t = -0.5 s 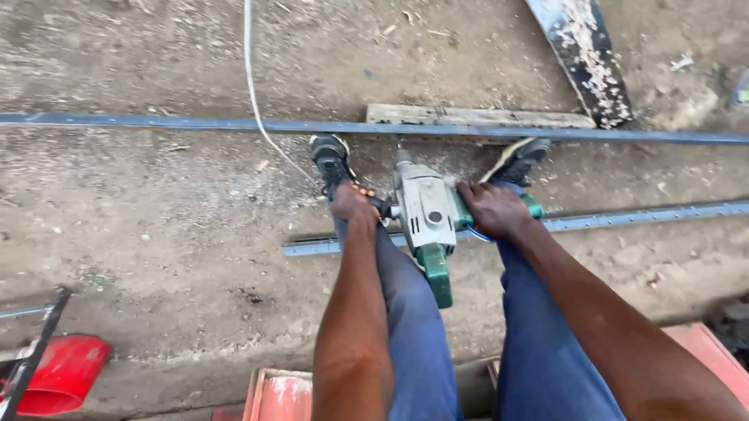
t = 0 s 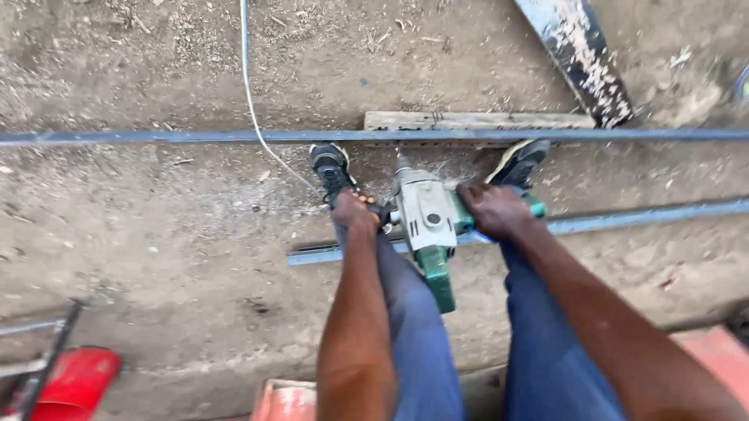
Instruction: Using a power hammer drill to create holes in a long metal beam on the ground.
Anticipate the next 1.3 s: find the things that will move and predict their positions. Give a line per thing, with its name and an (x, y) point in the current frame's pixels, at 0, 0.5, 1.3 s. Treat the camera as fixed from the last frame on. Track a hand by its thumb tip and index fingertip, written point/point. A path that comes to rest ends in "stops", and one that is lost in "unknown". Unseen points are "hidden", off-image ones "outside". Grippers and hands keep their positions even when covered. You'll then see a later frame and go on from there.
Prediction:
left hand: (332, 223)/(335, 221) (345, 236)/(347, 228) (347, 184)/(347, 185)

